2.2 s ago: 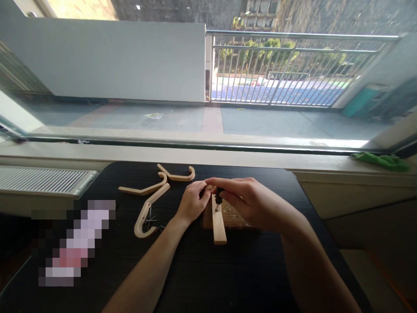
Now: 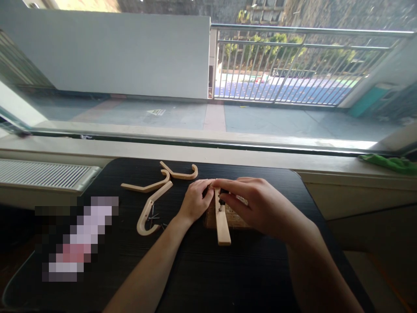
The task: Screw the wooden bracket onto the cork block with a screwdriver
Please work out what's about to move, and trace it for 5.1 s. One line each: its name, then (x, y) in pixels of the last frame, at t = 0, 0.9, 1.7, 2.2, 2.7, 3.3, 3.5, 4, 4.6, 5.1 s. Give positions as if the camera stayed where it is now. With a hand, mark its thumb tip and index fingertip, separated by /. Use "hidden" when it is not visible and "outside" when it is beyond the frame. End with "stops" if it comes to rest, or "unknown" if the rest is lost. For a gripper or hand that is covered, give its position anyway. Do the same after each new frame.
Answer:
right hand: (223, 195)/(211, 191) (220, 191)/(214, 189) (224, 195)/(206, 182) (223, 194)/(207, 181) (222, 194)/(207, 184) (220, 199)/(206, 192) (220, 197)/(212, 194) (217, 201)/(213, 201) (217, 199)/(214, 197) (214, 201)/(211, 195)

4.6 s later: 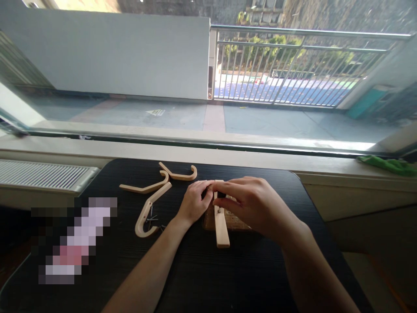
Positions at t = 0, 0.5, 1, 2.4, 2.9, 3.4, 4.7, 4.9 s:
right hand: (216, 201)/(213, 199) (213, 203)/(210, 197) (221, 200)/(204, 193) (220, 202)/(223, 198) (219, 200)/(226, 197) (218, 197)/(224, 194) (227, 197)/(214, 192) (227, 198)/(218, 194)

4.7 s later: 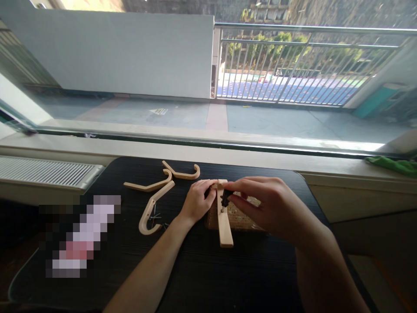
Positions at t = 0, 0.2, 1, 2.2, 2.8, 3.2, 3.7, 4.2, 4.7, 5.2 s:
right hand: (232, 196)/(219, 191) (231, 197)/(222, 193) (227, 199)/(224, 194) (227, 200)/(222, 195) (224, 200)/(228, 199) (222, 199)/(226, 196) (223, 198)/(208, 185) (231, 197)/(210, 184) (228, 196)/(217, 189) (224, 198)/(217, 190)

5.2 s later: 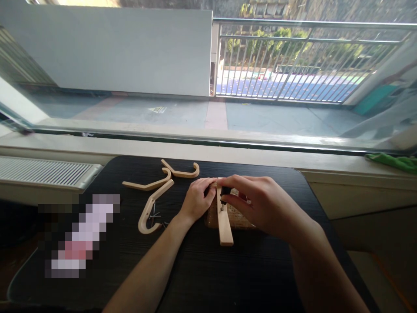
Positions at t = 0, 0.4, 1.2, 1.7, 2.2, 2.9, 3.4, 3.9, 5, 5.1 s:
right hand: (223, 197)/(216, 188) (222, 198)/(221, 192) (221, 198)/(225, 196) (221, 195)/(230, 198) (229, 197)/(209, 191) (233, 193)/(211, 185) (232, 195)/(210, 187) (228, 199)/(212, 190) (226, 199)/(223, 194) (225, 199)/(223, 193)

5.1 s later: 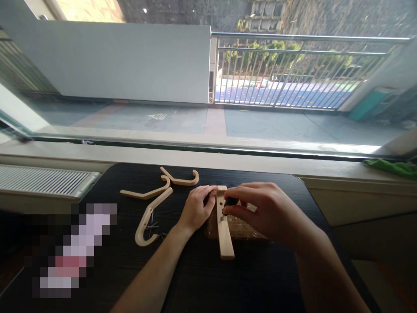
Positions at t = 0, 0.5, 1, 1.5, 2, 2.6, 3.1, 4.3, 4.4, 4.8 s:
right hand: (224, 209)/(223, 203) (223, 204)/(226, 202) (225, 206)/(205, 193) (229, 206)/(207, 198) (227, 210)/(212, 202) (223, 212)/(218, 203) (223, 210)/(227, 205) (223, 203)/(229, 209) (222, 204)/(224, 206) (220, 205)/(213, 202)

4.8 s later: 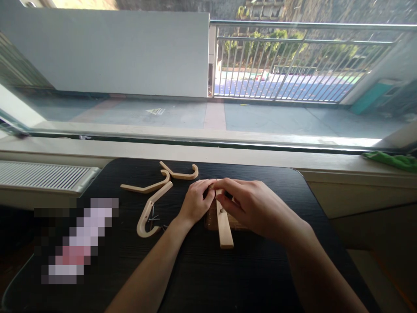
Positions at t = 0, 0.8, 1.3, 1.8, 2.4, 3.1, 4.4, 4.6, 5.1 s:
right hand: (219, 197)/(212, 194) (224, 200)/(204, 187) (221, 200)/(202, 186) (217, 205)/(206, 199) (216, 209)/(217, 206) (215, 203)/(224, 204) (224, 200)/(206, 195) (221, 200)/(210, 196) (230, 200)/(208, 186)

